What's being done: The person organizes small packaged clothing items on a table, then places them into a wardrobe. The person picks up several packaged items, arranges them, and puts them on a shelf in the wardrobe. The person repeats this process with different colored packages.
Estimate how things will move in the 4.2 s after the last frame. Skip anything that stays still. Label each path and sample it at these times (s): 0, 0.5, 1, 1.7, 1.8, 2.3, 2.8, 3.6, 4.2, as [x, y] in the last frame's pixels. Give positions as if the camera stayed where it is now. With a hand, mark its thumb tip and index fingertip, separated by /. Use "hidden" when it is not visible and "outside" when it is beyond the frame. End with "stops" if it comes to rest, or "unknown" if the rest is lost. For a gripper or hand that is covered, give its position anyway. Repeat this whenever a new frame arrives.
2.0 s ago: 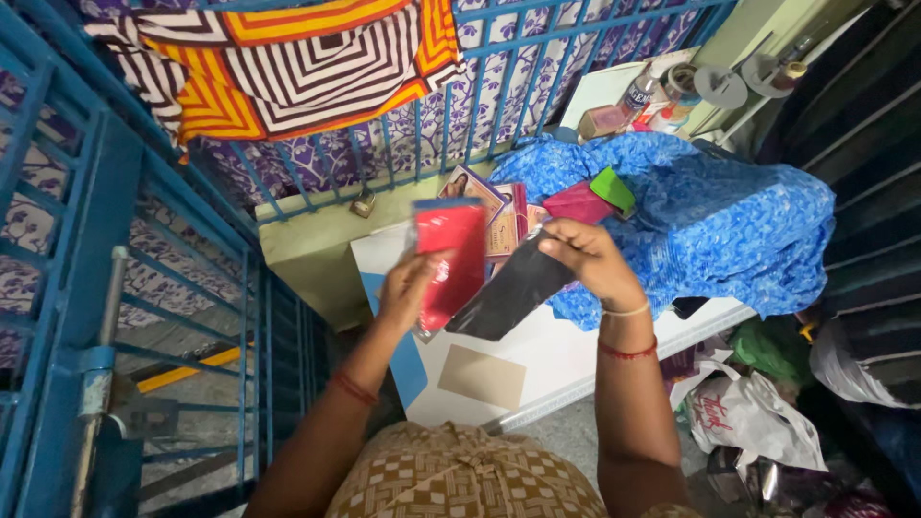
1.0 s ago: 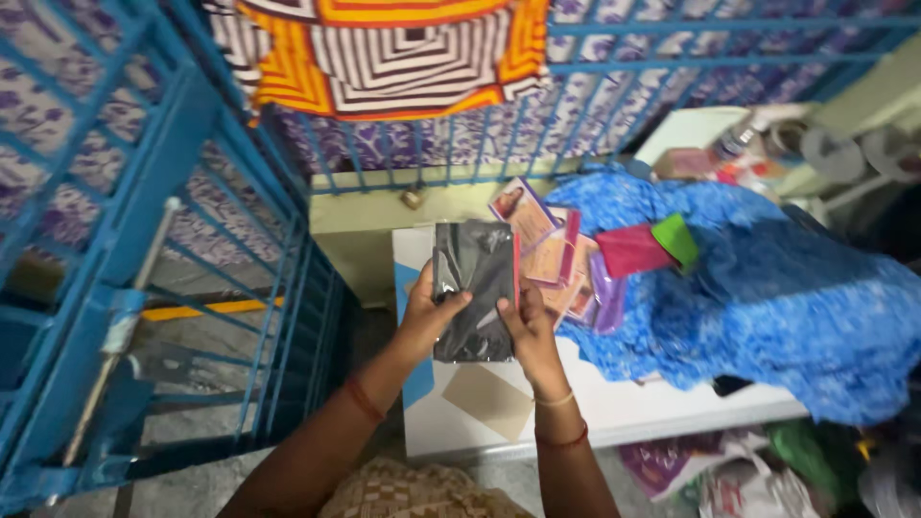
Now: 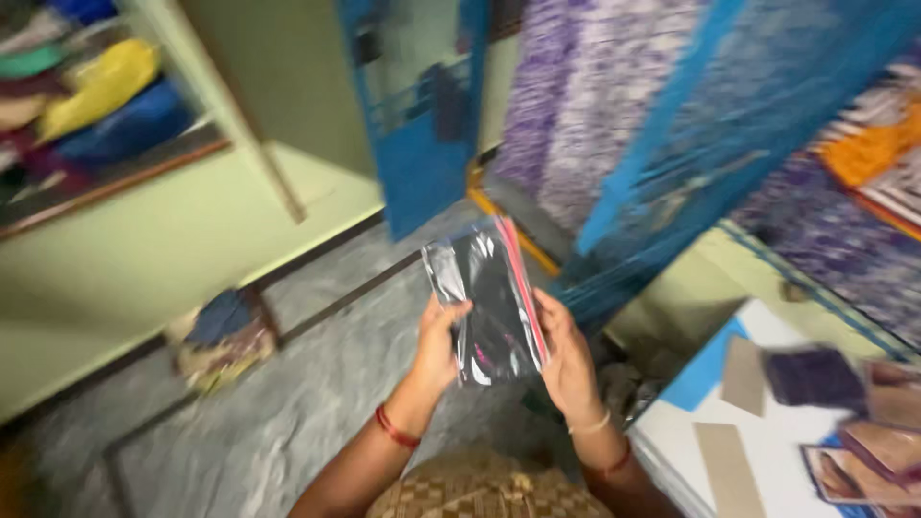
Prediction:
black fabric packet: [484, 305] [328, 312] [275, 299] [104, 273] [79, 256] outside outside outside outside
stack of red fabric packets: [521, 285] [356, 278] [309, 261] [143, 231] [126, 216] [55, 47] outside outside outside
left hand: [469, 309]/[465, 274] [310, 319]/[326, 300] [234, 293]/[228, 270] [50, 262]/[40, 245] [23, 240]/[12, 219] outside outside outside outside
right hand: [564, 319]/[535, 294] [358, 361]/[367, 300] [306, 323]/[302, 298] [154, 294]/[139, 260] [129, 279]/[117, 240] [42, 101]/[24, 64] outside [12, 171]/outside outside

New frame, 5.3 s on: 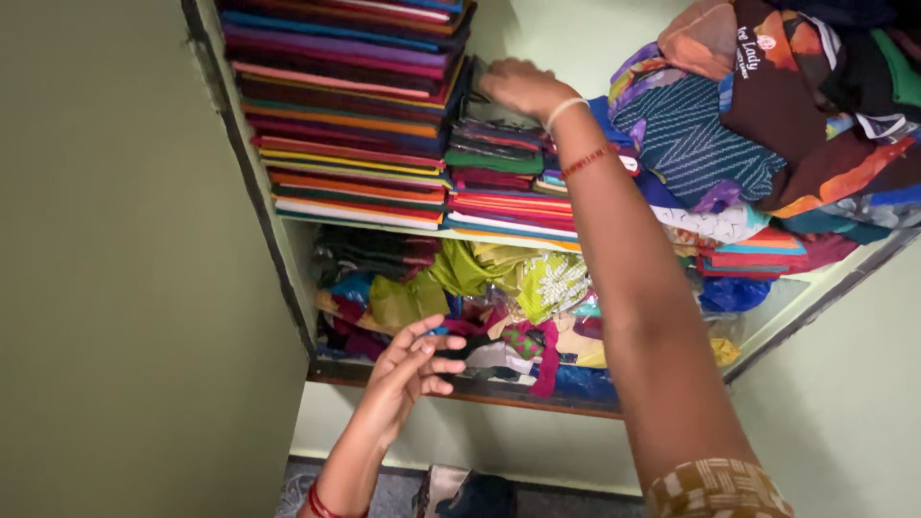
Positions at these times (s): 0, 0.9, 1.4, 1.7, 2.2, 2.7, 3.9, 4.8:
black fabric packet: [497, 109] [484, 131] [503, 109] [484, 110] [484, 110] [484, 110] hidden hidden
stack of red fabric packets: [498, 135] [477, 148] [505, 137] [478, 138] [478, 138] [478, 138] hidden hidden
left hand: [425, 343]/[439, 319] [406, 361]/[420, 342] [424, 354]/[438, 335] [440, 359]/[454, 342] [454, 363]/[472, 348] [494, 463]/[510, 445] unknown
right hand: [484, 87]/[495, 92] [470, 109]/[475, 99] [511, 92]/[532, 103] [513, 74]/[527, 75] [547, 142]/[561, 112] outside unknown

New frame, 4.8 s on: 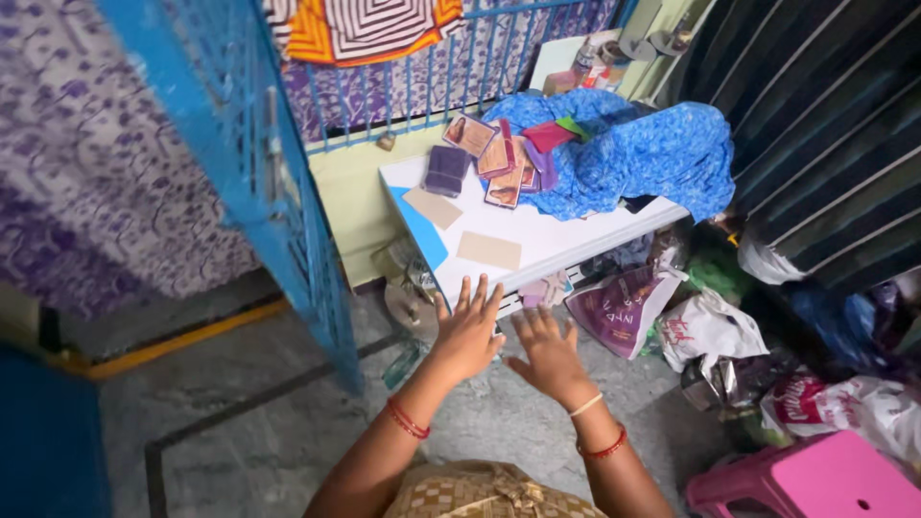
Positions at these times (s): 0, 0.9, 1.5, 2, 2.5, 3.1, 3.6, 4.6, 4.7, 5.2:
stack of dark purple fabric packets: [446, 170] [446, 170] [431, 165] [443, 141] [479, 153] [483, 149] [464, 153] [474, 134] stops
left hand: [502, 341]/[497, 286] [444, 251]/[430, 213] [420, 235]/[404, 203] [428, 232]/[413, 201] [464, 219]/[444, 178] [459, 208]/[465, 190] [439, 215]/[448, 194] [473, 237]/[476, 242] [467, 237]/[469, 243] [435, 239]/[433, 236]
right hand: [506, 361]/[518, 313] [442, 240]/[449, 230] [425, 203]/[428, 193] [448, 147]/[448, 150] [483, 160]/[482, 164] [485, 195]/[485, 193] [506, 241]/[509, 241] [483, 234]/[486, 217] [485, 235]/[490, 226] [505, 246]/[503, 246]

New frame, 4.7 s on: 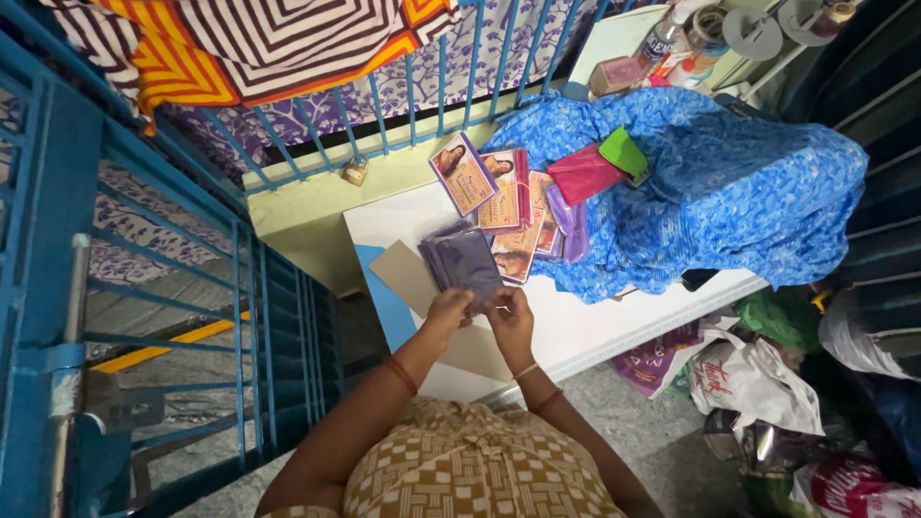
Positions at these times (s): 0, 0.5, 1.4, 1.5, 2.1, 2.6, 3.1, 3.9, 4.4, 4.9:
stack of labelled maroon packets: [504, 191] [504, 191] [499, 183] [505, 185] [488, 248] [506, 294] [517, 271] [527, 266] [560, 259] [564, 297]
left hand: [469, 293]/[472, 297] [431, 290]/[430, 283] [401, 292]/[405, 285] [408, 291]/[413, 284] [480, 254]/[473, 236] [486, 278]/[490, 263] [476, 282]/[473, 293] [489, 287]/[476, 289] [496, 319]/[497, 311] [408, 232]/[402, 218]
right hand: [489, 306]/[496, 296] [518, 302]/[516, 300] [502, 195]/[523, 186] [515, 193]/[533, 187] [482, 296]/[482, 281] [520, 264]/[509, 255] [543, 250]/[525, 242] [554, 254]/[537, 244] [584, 263]/[576, 255] [591, 298]/[589, 291]

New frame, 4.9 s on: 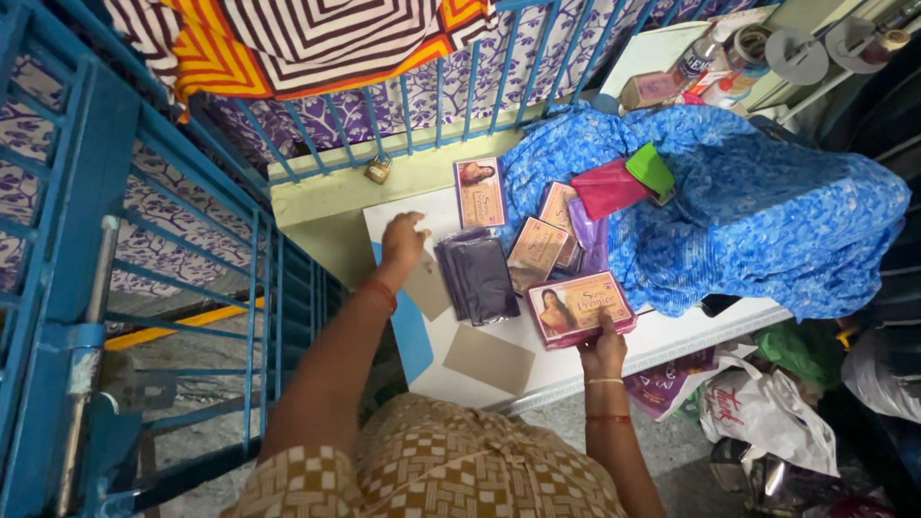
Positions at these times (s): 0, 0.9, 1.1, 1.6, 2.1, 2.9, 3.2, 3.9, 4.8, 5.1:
stack of labelled maroon packets: [580, 309] [564, 315] [564, 318] [531, 321] [478, 306] [491, 232] stops
navy packet with label: [537, 252] [537, 252] [537, 252] [537, 252] [537, 252] [551, 241] [512, 236] [522, 230] stops
stack of labelled violet packets: [560, 213] [560, 213] [560, 213] [560, 213] [560, 213] [560, 213] [560, 213] [567, 214] [540, 259] [561, 291]
left hand: [427, 231]/[422, 216] [423, 192]/[427, 195] [422, 188]/[425, 174] [492, 280]/[490, 281] [458, 287]/[467, 282] [466, 284]/[455, 275] [461, 287]/[458, 280] [456, 291]/[456, 283] [504, 262]/[489, 214] [523, 288]/[530, 270]
right hand: [605, 312]/[603, 305] [590, 315]/[591, 310] [590, 316]/[592, 311] [561, 305]/[555, 298] [516, 307]/[512, 300] [530, 268]/[539, 267] [505, 266]/[510, 265] [552, 239]/[562, 244] [538, 279]/[535, 263] [556, 271]/[553, 253]

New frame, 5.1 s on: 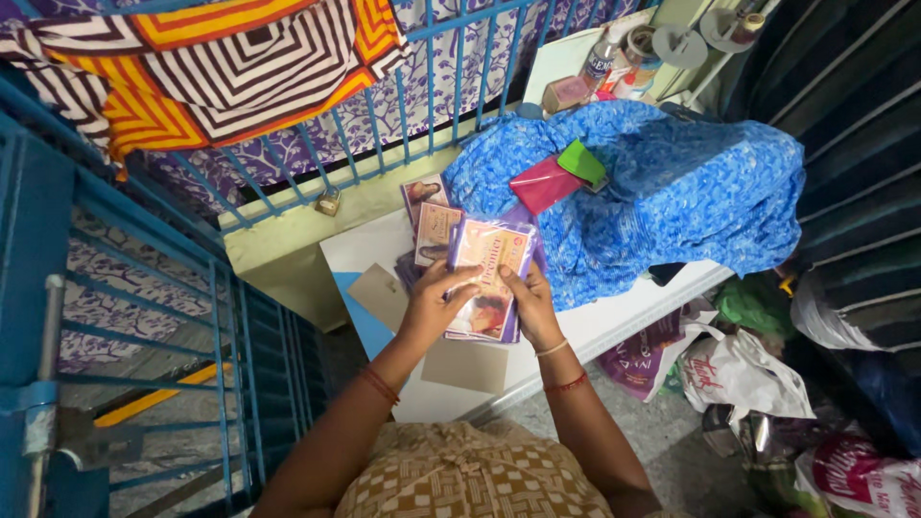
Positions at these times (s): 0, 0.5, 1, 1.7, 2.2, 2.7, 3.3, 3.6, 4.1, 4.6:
stack of labelled violet packets: [489, 281] [473, 278] [473, 292] [505, 270] [537, 220] [494, 240] [511, 212] stops
pink fabric packet: [545, 184] [545, 184] [545, 184] [545, 184] [545, 184] [545, 184] [543, 179] [548, 169] [529, 207] [487, 295]
bright green folded fabric: [581, 163] [581, 163] [581, 163] [581, 163] [581, 163] [581, 163] [583, 149] [575, 139] [553, 163] [500, 232]
left hand: [475, 291]/[477, 273] [489, 333]/[485, 326] [488, 355]/[489, 352] [469, 344]/[474, 342] [431, 309]/[432, 305] [393, 243]/[393, 238] [398, 241]/[396, 237] [395, 241]/[394, 237] [391, 255]/[393, 252] [376, 279]/[376, 273]
right hand: [504, 270]/[499, 254] [496, 268]/[494, 260] [493, 279]/[489, 272] [533, 265]/[530, 263] [562, 239]/[565, 234] [497, 270]/[492, 259] [580, 170]/[578, 154] [585, 167]/[582, 149] [560, 203]/[560, 180] [515, 287]/[511, 264]

